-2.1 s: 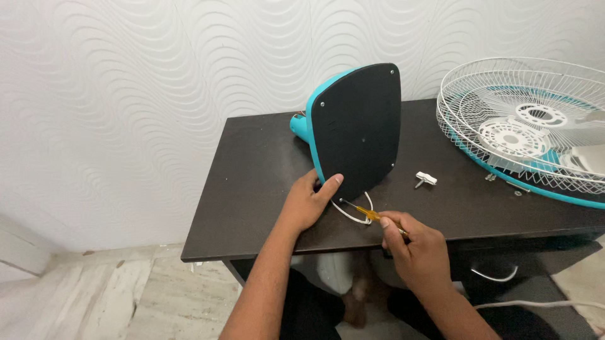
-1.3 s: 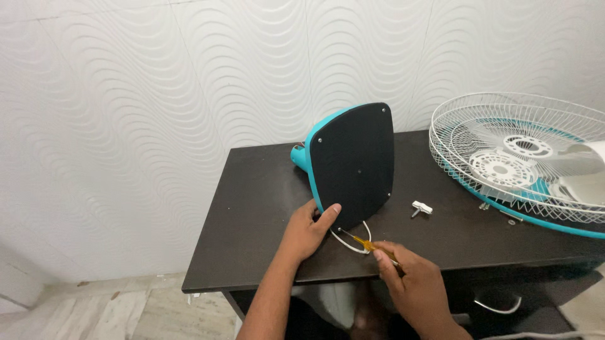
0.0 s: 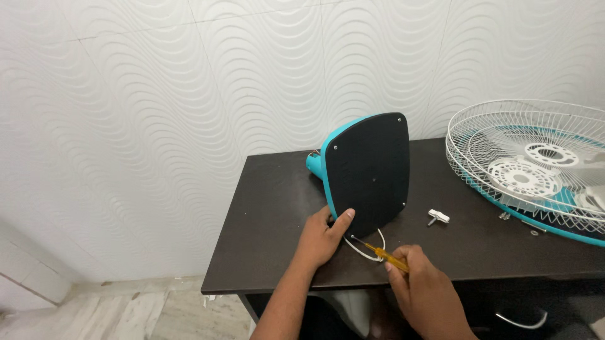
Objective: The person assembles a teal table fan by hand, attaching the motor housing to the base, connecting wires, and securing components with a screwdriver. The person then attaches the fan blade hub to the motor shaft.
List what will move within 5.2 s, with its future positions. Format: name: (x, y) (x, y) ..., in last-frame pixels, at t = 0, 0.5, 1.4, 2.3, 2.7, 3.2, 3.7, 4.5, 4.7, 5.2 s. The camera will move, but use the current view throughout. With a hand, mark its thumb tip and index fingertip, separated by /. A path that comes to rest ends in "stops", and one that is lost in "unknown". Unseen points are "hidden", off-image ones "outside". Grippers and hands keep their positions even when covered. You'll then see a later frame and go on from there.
teal fan base with stand: (364, 174) (364, 177) (363, 175) (359, 176) (360, 176) (360, 178) (343, 176) (318, 178) (301, 177) (297, 180)
yellow screwdriver: (385, 255) (376, 261) (370, 256) (364, 256) (359, 251) (360, 253) (425, 222) (458, 225) stops
white bundled power cord with plug: (378, 257) (378, 257) hidden hidden hidden hidden (345, 256) (308, 244) (308, 244) (346, 208)
left hand: (351, 210)/(346, 213) (353, 215)/(345, 216) (357, 217)/(345, 217) (357, 220)/(342, 221) (357, 217)/(339, 220) (357, 220)/(339, 219) (334, 210)/(318, 203) (284, 211)/(247, 211) (284, 208)/(244, 214) (304, 203)/(251, 198)
right hand: (388, 265)/(397, 262) (368, 267)/(379, 250) (378, 279)/(372, 259) (366, 257)/(362, 274) (370, 275)/(365, 249) (360, 251)/(362, 267) (430, 225)/(427, 217) (363, 207)/(367, 183) (344, 195)/(352, 174) (334, 215)/(341, 198)

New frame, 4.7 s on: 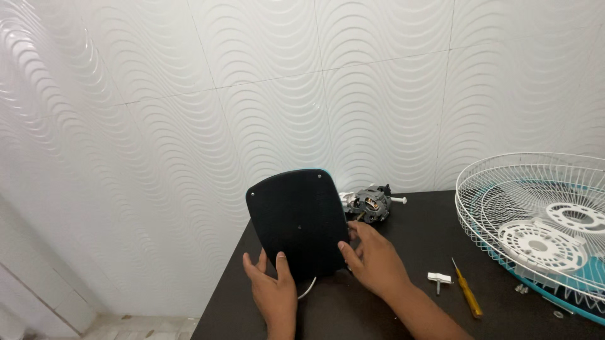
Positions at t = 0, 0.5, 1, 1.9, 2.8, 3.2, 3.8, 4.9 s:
teal fan base with stand: (299, 223) (294, 226) (277, 226) (263, 221) (244, 231) (251, 229) (275, 238) (261, 235)
grey metal fan motor: (372, 204) (372, 204) (372, 204) (372, 204) (378, 198) (378, 199) (376, 200) (384, 200)
white plastic neck joint: (348, 200) (348, 200) (348, 200) (348, 200) (354, 213) (353, 215) (350, 219) (364, 219)
white bundled power cord with plug: (306, 291) (345, 259) (327, 255) (328, 255) (316, 213) stops
left hand: (281, 254)/(244, 258) (299, 251)/(248, 244) (317, 255)/(245, 242) (286, 244)/(239, 244) (248, 254)/(245, 260) (258, 253)/(249, 255) (270, 259)/(245, 257) (370, 222)/(352, 216)
right hand: (339, 245)/(351, 222) (330, 265)/(341, 246) (327, 289)/(317, 264) (337, 273)/(332, 259) (329, 299)/(318, 258) (333, 276)/(331, 269) (339, 257)/(348, 265) (386, 250)/(380, 253)

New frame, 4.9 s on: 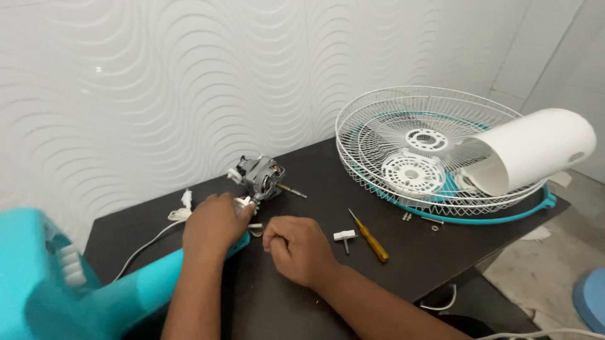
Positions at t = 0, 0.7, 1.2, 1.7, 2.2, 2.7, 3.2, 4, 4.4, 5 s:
teal fan base with stand: (80, 297) (80, 297) (80, 297) (80, 297) (80, 297) (80, 297) (80, 297) (50, 321) (34, 323) (45, 305)
white plastic neck joint: (244, 205) (254, 208) (253, 205) (255, 203) (257, 202) (245, 209) (238, 215) (236, 220) (242, 206) (246, 202)
long metal bolt: (432, 221) (432, 221) (447, 227) (448, 232) (453, 234) hidden hidden hidden hidden hidden
left hand: (251, 207)/(228, 207) (252, 219)/(229, 219) (252, 215)/(241, 208) (257, 216)/(252, 201) (258, 213)/(252, 201) (245, 224)/(239, 212) (233, 227)/(229, 219) (223, 279)/(209, 235) (206, 258)/(194, 234) (227, 256)/(226, 217)
right hand: (278, 238)/(272, 244) (459, 236)/(454, 218) (460, 237)/(463, 229) (459, 237)/(468, 234) (467, 238)/(474, 235) (278, 157)/(278, 147) (265, 177)/(266, 159) (237, 224)/(233, 203) (246, 209)/(244, 193) (247, 203)/(243, 188)

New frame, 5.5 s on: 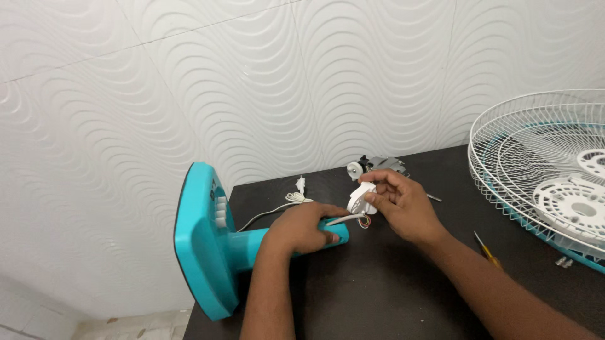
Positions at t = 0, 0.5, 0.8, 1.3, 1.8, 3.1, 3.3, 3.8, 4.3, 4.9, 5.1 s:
grey metal fan motor: (384, 169) (384, 169) (384, 169) (384, 169) (384, 169) (384, 169) (384, 169) (387, 169) (390, 185) (396, 171) (396, 172)
white plastic neck joint: (362, 198) (358, 202) (356, 205) (353, 200) (351, 200) (348, 192) (351, 195) (362, 193) (390, 184) (388, 200) (389, 201)
left hand: (336, 245)/(346, 214) (360, 238)/(354, 215) (357, 210)/(347, 210) (350, 202)/(340, 208) (347, 202)/(339, 207) (341, 193)/(332, 196) (344, 196)/(332, 198) (351, 188)/(347, 184) (364, 213)/(362, 207) (391, 231)/(374, 176) (396, 230)/(379, 183)
right hand: (366, 196)/(360, 180) (363, 199)/(358, 183) (370, 193)/(362, 182) (371, 202)/(360, 190) (371, 207)/(367, 200) (385, 199)/(380, 192) (395, 201)/(378, 189) (363, 198)/(363, 176) (399, 172)/(396, 172) (387, 175)/(401, 188) (388, 173)/(398, 187)

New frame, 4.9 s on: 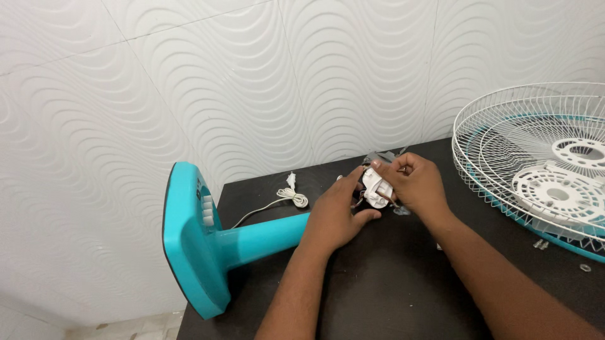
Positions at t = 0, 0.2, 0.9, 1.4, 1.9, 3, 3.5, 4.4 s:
teal fan base with stand: (217, 244) (217, 244) (217, 244) (217, 244) (217, 244) (203, 238) (197, 233) (206, 226)
white plastic neck joint: (376, 188) (377, 190) (371, 185) (370, 193) (355, 189) (340, 199) (344, 193) (339, 197)
left hand: (379, 217)/(361, 166) (384, 216)/(367, 172) (378, 205)/(358, 178) (351, 203)/(354, 194) (339, 192)/(341, 189) (317, 230)/(308, 206) (323, 224)/(313, 196) (328, 224)/(324, 195)
right hand: (374, 165)/(388, 177) (375, 163)/(386, 176) (383, 200)/(373, 166) (374, 202)/(394, 199) (353, 208)/(360, 180) (343, 206)/(342, 176) (344, 196)/(343, 168) (343, 206)/(337, 182)

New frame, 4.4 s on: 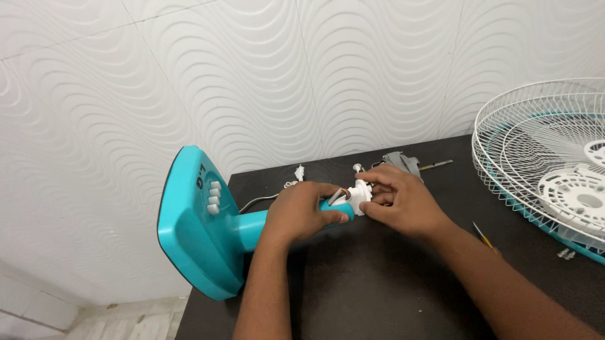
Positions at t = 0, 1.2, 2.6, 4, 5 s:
teal fan base with stand: (219, 228) (237, 230) (239, 244) (250, 256) (241, 251)
white plastic neck joint: (358, 196) (367, 202) (363, 195) (378, 213) (373, 210)
left hand: (347, 225)/(342, 194) (360, 228)/(348, 206) (360, 201)/(347, 189) (379, 213)/(362, 210) (376, 205)/(356, 212)
right hand: (363, 206)/(356, 180) (365, 197)/(361, 187) (370, 220)/(371, 215) (374, 261)/(375, 253) (370, 258)/(373, 254)

